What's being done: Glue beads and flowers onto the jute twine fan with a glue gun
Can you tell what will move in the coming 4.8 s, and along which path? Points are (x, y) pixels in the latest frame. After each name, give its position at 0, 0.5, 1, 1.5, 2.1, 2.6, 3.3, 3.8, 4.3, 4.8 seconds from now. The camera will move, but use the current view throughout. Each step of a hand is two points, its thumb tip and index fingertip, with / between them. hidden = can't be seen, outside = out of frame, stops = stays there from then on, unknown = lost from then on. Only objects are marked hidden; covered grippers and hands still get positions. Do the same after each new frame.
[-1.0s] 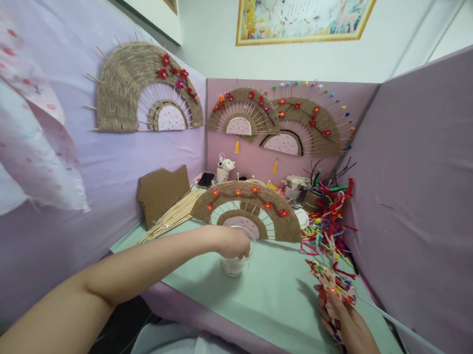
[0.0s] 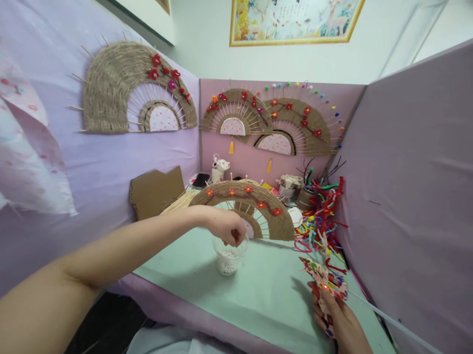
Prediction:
colorful patterned glue gun: (327, 282) (315, 273) (281, 235) (251, 212) (227, 183) (218, 163) stops
small white bead: hidden (195, 206) (193, 207) (191, 207) (187, 208) stops
left hand: (231, 243)/(234, 249) (193, 206)/(194, 203) (191, 207)/(190, 204) (190, 208)/(189, 205) (185, 206)/(187, 208) stops
right hand: (320, 285)/(310, 289) (308, 277)/(305, 287) (272, 243)/(273, 254) (242, 220)/(251, 238) (221, 189)/(236, 203) (210, 166)/(227, 177) stops

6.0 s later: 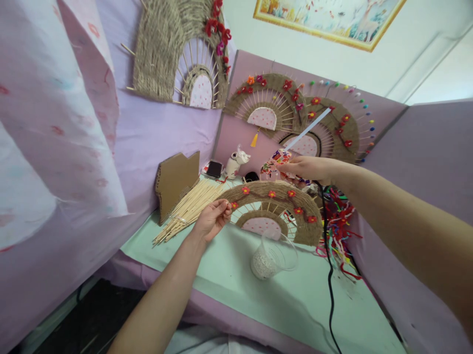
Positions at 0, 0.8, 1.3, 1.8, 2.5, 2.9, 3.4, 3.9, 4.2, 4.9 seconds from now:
colorful patterned glue gun: (279, 162) (278, 162) (279, 162) (279, 163) (307, 141) (376, 237) (353, 277) (349, 281) (347, 282) (343, 281)
small white bead: (228, 204) (228, 204) (229, 204) (228, 204) (227, 202) (246, 162) (260, 167) (262, 170) stops
left hand: (229, 202)/(226, 206) (229, 202)/(227, 205) (229, 202)/(227, 205) (229, 202)/(227, 206) (228, 201)/(226, 202) (249, 163)/(244, 163) (262, 168)/(257, 167) (266, 172)/(260, 170) stops
right hand: (272, 165)/(287, 179) (271, 166)/(287, 179) (273, 165)/(286, 180) (274, 166)/(284, 181) (299, 146)/(299, 162) (366, 237)/(358, 251) (350, 279)/(338, 286) (347, 282)/(332, 293) (344, 282)/(332, 291) (344, 282)/(328, 290)

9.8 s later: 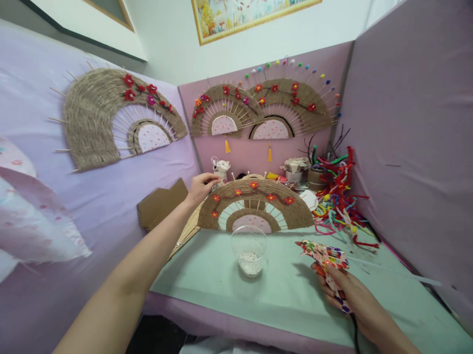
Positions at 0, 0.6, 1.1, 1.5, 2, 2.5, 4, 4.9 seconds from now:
colorful patterned glue gun: (327, 258) (325, 259) (326, 257) (328, 258) (329, 258) (327, 257) (327, 257) (334, 209)
small white bead: hidden hidden hidden hidden hidden hidden (212, 209) (207, 230)
left hand: (220, 180)/(220, 178) (209, 184)/(208, 176) (213, 245)/(223, 251) (244, 297)/(243, 317) (243, 267)/(253, 269) unknown
right hand: (323, 260)/(316, 272) (323, 260)/(317, 273) (324, 261)/(323, 278) (324, 261)/(320, 275) (324, 262)/(319, 271) (325, 261)/(318, 270) (324, 261)/(321, 275) (327, 211)/(327, 221)

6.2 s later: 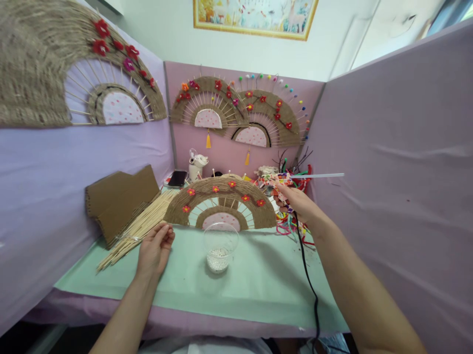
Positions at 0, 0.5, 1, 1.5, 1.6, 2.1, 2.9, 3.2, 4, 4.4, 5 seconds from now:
colorful patterned glue gun: (276, 183) (275, 183) (275, 183) (276, 184) (276, 184) (276, 185) (276, 185) (277, 184) (311, 212) (298, 253) (303, 256)
small white bead: (169, 226) (170, 227) (169, 226) (169, 227) (169, 227) (169, 227) (169, 227) (169, 227) (171, 212) (262, 160) (261, 176)
left hand: (170, 226)/(167, 223) (169, 226)/(166, 224) (169, 226)/(166, 224) (169, 227)/(166, 224) (169, 227)/(166, 224) (168, 226)/(166, 224) (169, 227)/(166, 224) (169, 227)/(166, 224) (171, 211)/(168, 210) (261, 164)/(260, 160) (258, 173)/(260, 176)
right hand: (274, 182)/(276, 195) (274, 183)/(274, 195) (274, 183)/(274, 196) (274, 183)/(274, 196) (274, 183)/(274, 197) (274, 183)/(274, 197) (273, 183)/(275, 196) (273, 184)/(274, 197) (309, 214)/(303, 225) (297, 255)/(294, 270) (302, 259)/(292, 267)

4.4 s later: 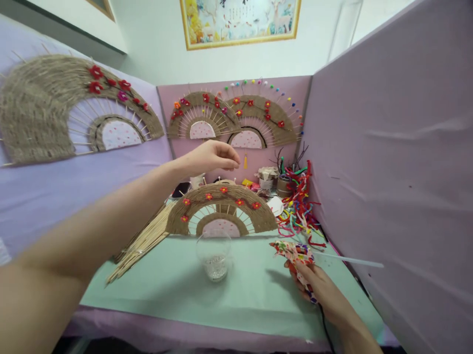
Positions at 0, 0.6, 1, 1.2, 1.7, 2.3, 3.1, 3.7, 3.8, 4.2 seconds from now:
colorful patterned glue gun: (296, 257) (302, 260) stops
small white bead: (239, 164) (251, 180) (251, 183) stops
left hand: (238, 169)/(238, 165) (247, 177)/(250, 179) (246, 178)/(250, 182) (246, 179)/(250, 183) (247, 181)/(251, 184) (246, 180)/(250, 184) (246, 181)/(252, 184) (246, 180)/(247, 181) stops
right hand: (293, 259)/(293, 276) (300, 263)/(292, 272) stops

